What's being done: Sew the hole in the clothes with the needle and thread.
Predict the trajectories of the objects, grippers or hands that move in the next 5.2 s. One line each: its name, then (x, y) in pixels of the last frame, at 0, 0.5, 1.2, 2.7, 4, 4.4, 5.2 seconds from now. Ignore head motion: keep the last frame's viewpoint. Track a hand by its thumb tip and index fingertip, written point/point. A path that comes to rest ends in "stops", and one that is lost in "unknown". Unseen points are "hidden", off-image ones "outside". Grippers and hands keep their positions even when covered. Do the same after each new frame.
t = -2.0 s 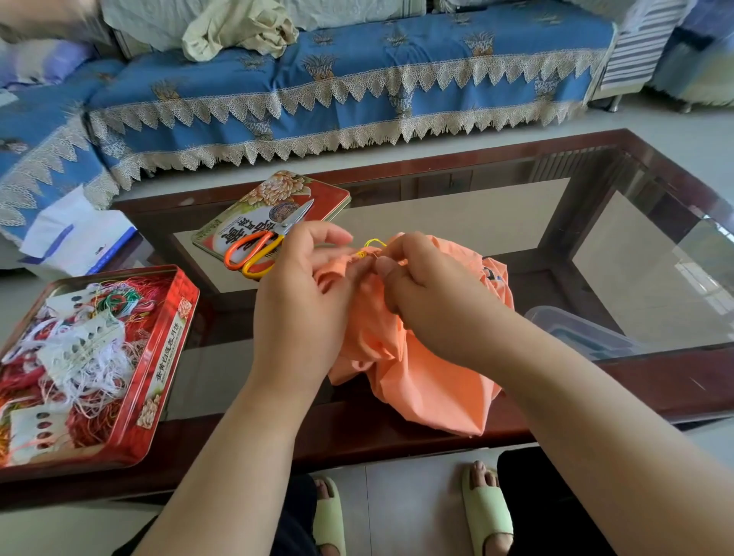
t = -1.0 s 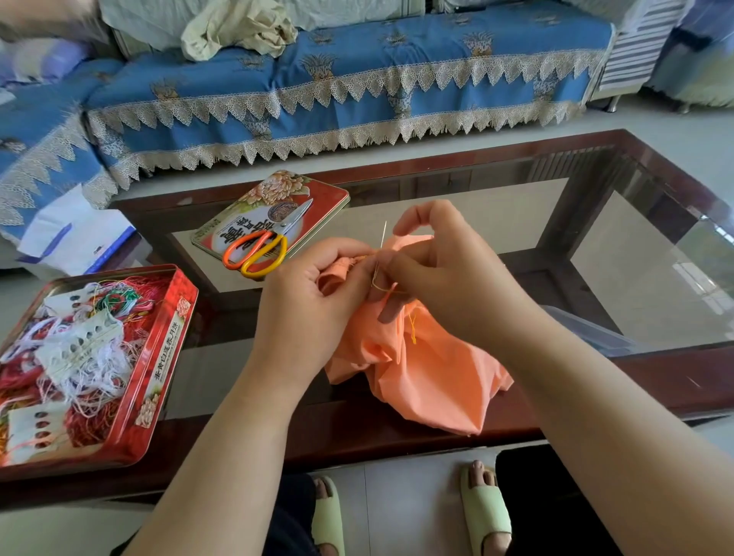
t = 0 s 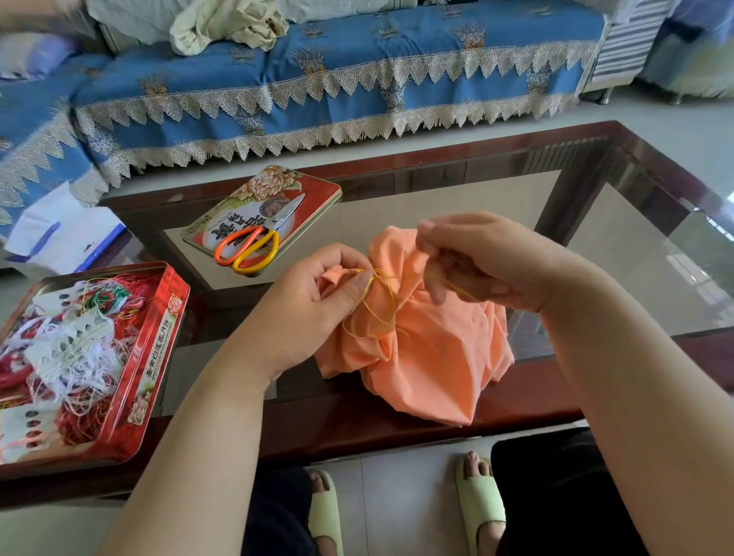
orange garment: (420, 326) (420, 325) (422, 327) (415, 333) (402, 335) (399, 336) (396, 334)
sewing needle with yellow thread: (431, 238) (520, 161) (564, 160) (545, 175) (371, 250) (371, 255) (374, 265)
left hand: (373, 275)/(382, 277) (384, 293)/(392, 294) (387, 317)/(398, 326) (391, 329)/(408, 343) (355, 273)/(356, 260) (351, 276)/(352, 265) (349, 263)/(355, 262)
right hand: (418, 226)/(429, 254) (516, 144)/(515, 165) (558, 148)/(553, 164) (547, 171)/(524, 187) (355, 268)/(359, 270) (357, 279)/(369, 281) (378, 278)/(380, 291)

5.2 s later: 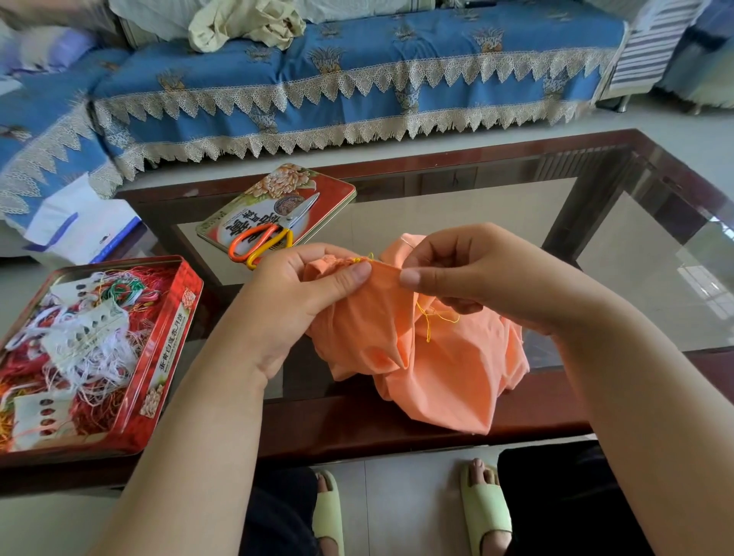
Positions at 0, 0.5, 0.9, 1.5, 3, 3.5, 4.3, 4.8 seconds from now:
sewing needle with yellow thread: (397, 267) (385, 268) (381, 267) (380, 266) (374, 275) (373, 274) (375, 267) (379, 267)
left hand: (373, 264)/(378, 263) (357, 263)/(370, 256) (367, 259)/(369, 253) (378, 286)/(368, 271) (369, 266)/(369, 257) (368, 267)/(360, 254) (374, 264)/(378, 254) (363, 253)/(368, 245)
right hand: (402, 281)/(401, 294) (383, 278)/(385, 294) (378, 276)/(371, 280) (383, 273)/(384, 273) (379, 281)/(379, 300) (379, 280)/(376, 296) (376, 267)/(386, 288) (375, 280)/(381, 316)

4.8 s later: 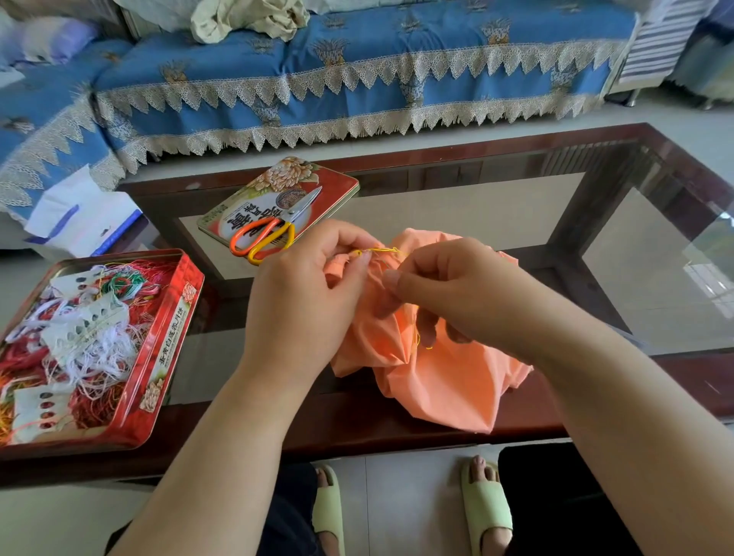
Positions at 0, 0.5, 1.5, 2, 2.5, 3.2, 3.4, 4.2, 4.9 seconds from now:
orange garment: (420, 339) (438, 337) (450, 334) (451, 333) (449, 334) (448, 336) (446, 336) (438, 333) (415, 336)
sewing needle with yellow thread: (383, 261) (421, 224) (544, 141) (530, 164) (508, 133) (450, 183) (460, 174) (513, 183) (396, 199)
left hand: (367, 247)/(372, 239) (408, 277)/(417, 264) (416, 314)/(428, 307) (422, 302)/(419, 278) (410, 294)/(421, 292) (421, 327)/(426, 323) (423, 338)/(425, 336) (392, 284)/(408, 283) (368, 251)/(385, 256)
right hand: (378, 275)/(385, 313) (409, 220)/(405, 270) (535, 140)/(536, 164) (536, 129)/(517, 162) (497, 148)/(478, 173) (469, 178)/(469, 207) (483, 174)/(479, 199) (514, 184)/(492, 209) (412, 208)/(407, 218)

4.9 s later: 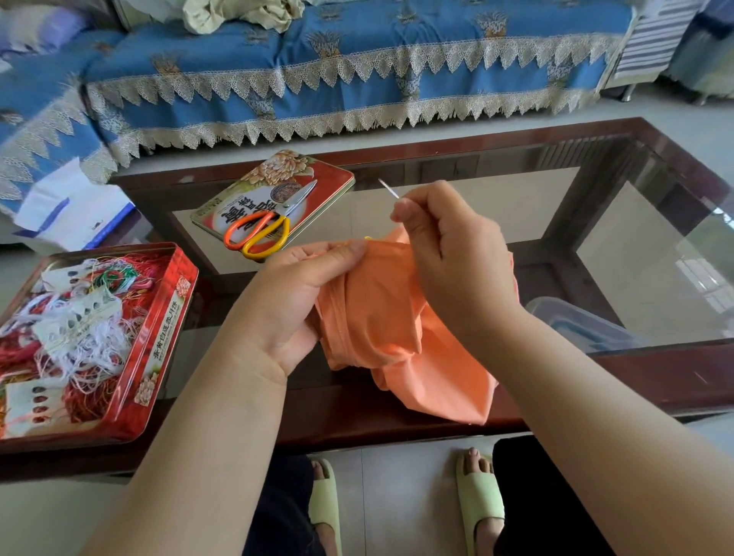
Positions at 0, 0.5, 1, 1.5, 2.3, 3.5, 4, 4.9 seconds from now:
orange garment: (408, 328) (411, 329) (413, 327) (407, 328) (401, 327) (417, 333) (412, 334) (424, 333)
sewing needle with yellow thread: (390, 190) (397, 199) (409, 185) (374, 215) (361, 254) (367, 261) (377, 233) (399, 237)
left hand: (362, 243)/(379, 248) (382, 249)/(378, 248) (390, 244)/(382, 242) (369, 249)/(359, 237) (347, 241)/(343, 229) (357, 250)/(369, 240) (370, 248)/(375, 243) (393, 252)/(398, 242)
right hand: (405, 199)/(401, 210) (400, 209)/(395, 230) (416, 199)/(405, 217) (382, 230)/(373, 258) (372, 262)/(363, 282) (365, 286)/(369, 321) (368, 264)/(372, 291) (387, 225)/(392, 274)

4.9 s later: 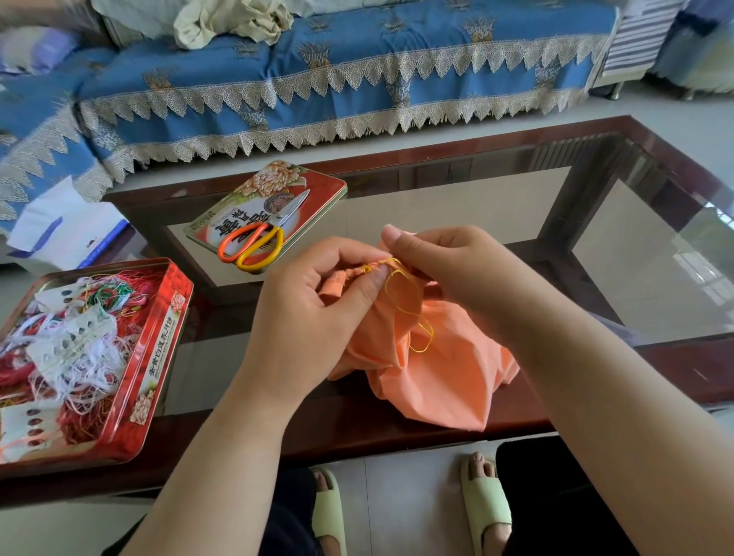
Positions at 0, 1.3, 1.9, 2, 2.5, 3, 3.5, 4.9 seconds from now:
orange garment: (417, 342) (429, 334) (437, 333) (437, 334) (437, 335) (431, 336) (431, 333) (397, 340)
sewing needle with yellow thread: (390, 245) (464, 239) (474, 139) (478, 141) (465, 159) (451, 181) (458, 205) (359, 262)
left hand: (383, 262)/(389, 251) (383, 289)/(385, 277) (417, 330)/(411, 322) (417, 345)/(412, 334) (416, 345)/(414, 339) (414, 347)/(404, 340) (400, 321)/(411, 322) (352, 260)/(344, 248)
right hand: (377, 234)/(385, 282) (438, 199)/(443, 227) (470, 150)/(475, 184) (473, 154)/(482, 187) (474, 165)/(465, 173) (456, 179)/(462, 200) (454, 204)/(444, 222) (366, 261)/(359, 269)

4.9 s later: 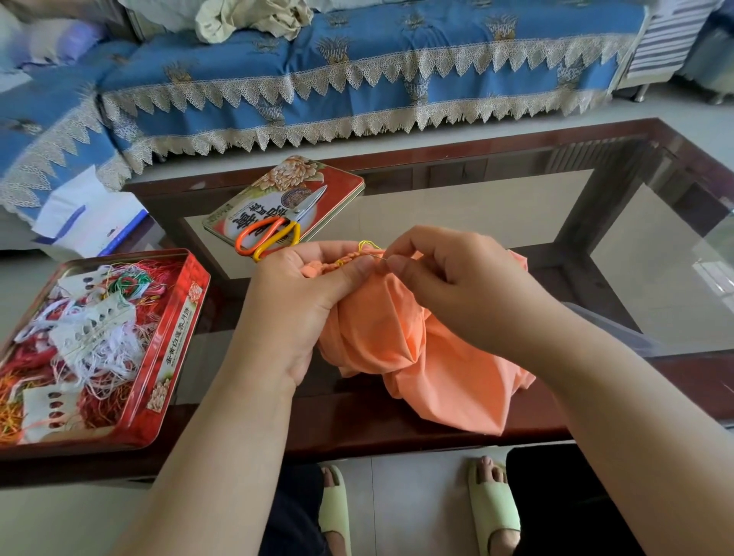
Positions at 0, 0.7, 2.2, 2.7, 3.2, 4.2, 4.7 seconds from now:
orange garment: (417, 339) (420, 336) (439, 335) (457, 338) (456, 337) stops
sewing needle with yellow thread: (381, 259) (386, 257) (450, 198) (490, 183) (482, 243) (564, 168) (570, 175)
left hand: (375, 257)/(366, 245) (375, 255)/(366, 242) (393, 250)/(400, 239) (423, 276)/(436, 272) (415, 287)/(430, 279) (435, 298)/(429, 271) (418, 310)/(426, 296)
right hand: (388, 258)/(380, 266) (396, 256)/(383, 265) (431, 193)/(442, 215) (480, 179)/(472, 195) (467, 232)/(482, 246) (542, 177)/(557, 175) (545, 188)/(564, 185)

